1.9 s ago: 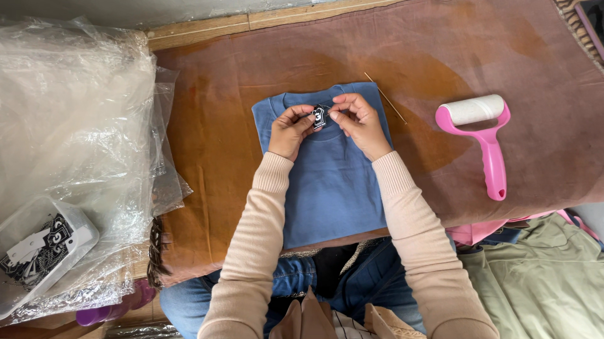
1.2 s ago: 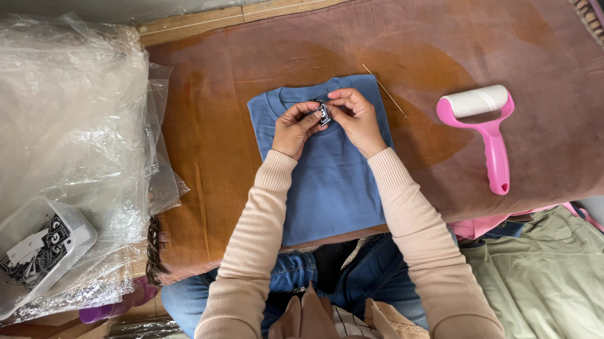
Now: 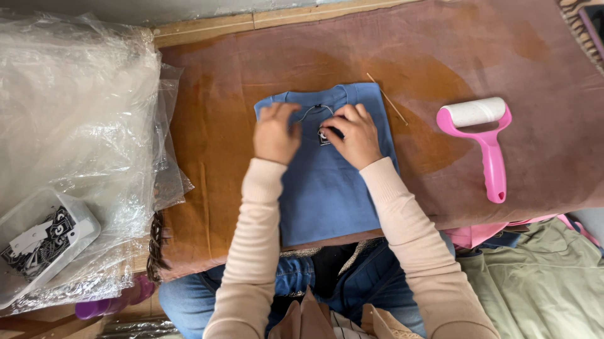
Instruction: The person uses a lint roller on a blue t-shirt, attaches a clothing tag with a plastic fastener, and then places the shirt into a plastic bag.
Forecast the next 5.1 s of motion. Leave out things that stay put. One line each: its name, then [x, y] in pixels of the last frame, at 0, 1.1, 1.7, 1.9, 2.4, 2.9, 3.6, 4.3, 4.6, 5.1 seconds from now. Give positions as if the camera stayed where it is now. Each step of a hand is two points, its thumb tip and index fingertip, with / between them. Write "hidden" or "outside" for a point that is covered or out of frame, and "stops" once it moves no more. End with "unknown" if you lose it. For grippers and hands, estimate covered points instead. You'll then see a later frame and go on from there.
black and white clothing tag: [325, 137] [326, 125] [321, 123] stops
left hand: [296, 125]/[299, 111] [324, 109]/[328, 104] [323, 111]/[324, 102] [321, 113]/[322, 107] [320, 111]/[319, 106] [313, 103]/[310, 103] [321, 107]/[316, 109] [326, 100]/[311, 94] [325, 102]/[319, 101] [325, 111]/[320, 98]
right hand: [324, 129]/[326, 126] [328, 114]/[327, 111] [323, 108]/[323, 101] [324, 106]/[324, 102] [326, 107]/[325, 105] [323, 111]/[322, 109] [323, 107]/[323, 104] [325, 104]/[329, 95] [326, 106]/[329, 98] [323, 109]/[321, 97]

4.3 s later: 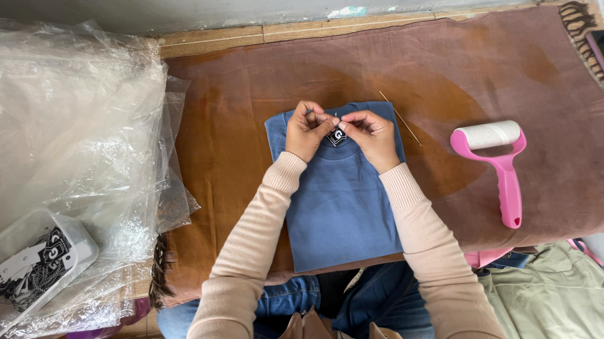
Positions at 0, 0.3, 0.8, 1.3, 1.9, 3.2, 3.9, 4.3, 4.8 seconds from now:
left hand: [339, 120]/[324, 113] [338, 122]/[332, 120] [338, 131]/[333, 117] [340, 136]/[332, 119] [337, 132]/[334, 126] [340, 133]/[336, 131] [339, 133]/[335, 133] [335, 129]/[331, 127] [329, 125]/[327, 126]
right hand: [338, 124]/[343, 115] [339, 126]/[342, 118] [337, 130]/[336, 119] [342, 132]/[345, 125] stops

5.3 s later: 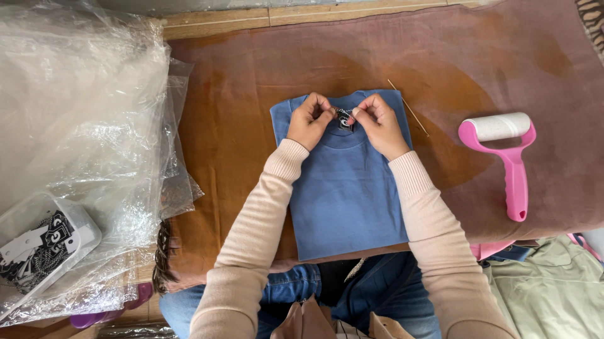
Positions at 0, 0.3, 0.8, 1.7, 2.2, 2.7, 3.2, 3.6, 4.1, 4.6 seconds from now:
black and white clothing tag: [344, 122] [344, 119] [348, 125] [346, 130] [337, 140] [343, 139] stops
left hand: [332, 112]/[330, 110] [321, 114]/[330, 103] [322, 114]/[333, 107] [349, 156]/[344, 111] [342, 158]/[333, 110] [351, 227]/[336, 179] [312, 258]/[288, 207] [195, 245]/[150, 214] [89, 233]/[58, 212] [72, 241]/[58, 223]
right hand: [352, 111]/[355, 110] [346, 136]/[355, 122] [353, 128]/[354, 129] [370, 174]/[369, 153] [345, 149]/[343, 144] [374, 205]/[380, 167] [402, 200]/[412, 165] [339, 199]/[345, 161] [116, 136]/[94, 125] [39, 45]/outside

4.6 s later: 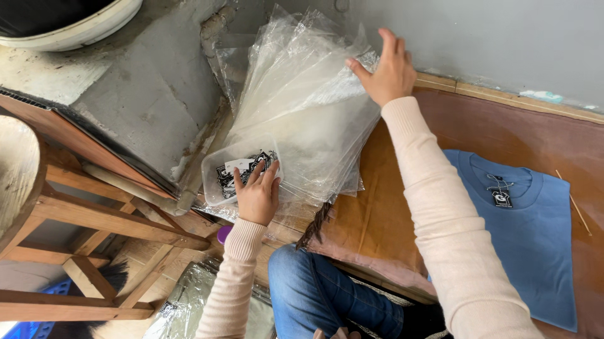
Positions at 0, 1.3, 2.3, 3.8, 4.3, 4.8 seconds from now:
clear plastic bag: hidden hidden [325, 127] hidden hidden [443, 227]
plastic tub of tags: [242, 173] [245, 169] [232, 162] [247, 154] [243, 157] [249, 155]
left hand: [276, 178]/[277, 163] [286, 177]/[281, 162] [271, 179]/[270, 158] [291, 156]/[285, 156] [301, 158]/[281, 132] [361, 220]/[361, 197]
right hand: [347, 59]/[381, 33] [325, 46]/outside [281, 108]/[273, 107] unknown

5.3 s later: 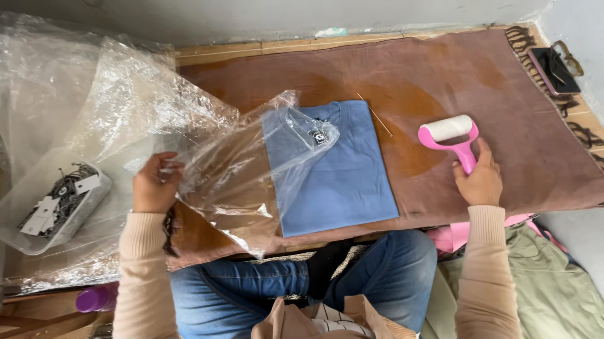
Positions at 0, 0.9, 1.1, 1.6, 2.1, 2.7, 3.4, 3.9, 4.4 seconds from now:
clear plastic bag: [255, 174] [232, 179] [226, 182] [227, 191] [263, 200] [271, 195] [273, 202] [280, 216] [278, 211]
pink lint roller: [460, 148] [486, 137] stops
thin wooden stick: [375, 114] [385, 124] [424, 124] stops
left hand: [180, 175]/[178, 158] [145, 185]/[142, 177] [143, 201]/[139, 191] [149, 217]/[150, 213] [255, 146]/[241, 119] [259, 118]/[258, 118] [251, 111]/[255, 114] [315, 198]/[307, 170] [316, 227]/[307, 189]
right hand: [456, 164]/[484, 140] [392, 127]/[395, 128] [425, 135]/[433, 133] [301, 139]/[298, 131] [339, 153]/[339, 146] [357, 160]/[358, 153] [365, 155]/[366, 148] [376, 175]/[378, 173] [327, 168]/[327, 150]

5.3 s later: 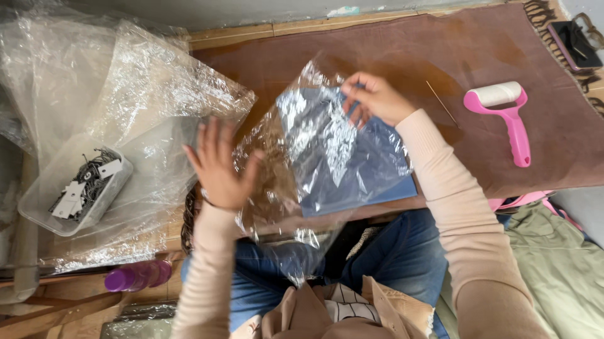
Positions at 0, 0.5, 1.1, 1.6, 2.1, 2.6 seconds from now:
clear plastic bag: [313, 165] [318, 139] [302, 152] [310, 152] stops
left hand: [269, 154]/[240, 123] [272, 111]/[269, 72] [261, 231]/[263, 223] [261, 224]/[263, 211] [260, 231]/[252, 201] [362, 103]/[355, 82]
right hand: [345, 89]/[344, 90] [381, 87]/[382, 86] [384, 191]/[385, 173] [385, 203]/[388, 196] [397, 200]/[398, 188] [396, 143]/[401, 127]

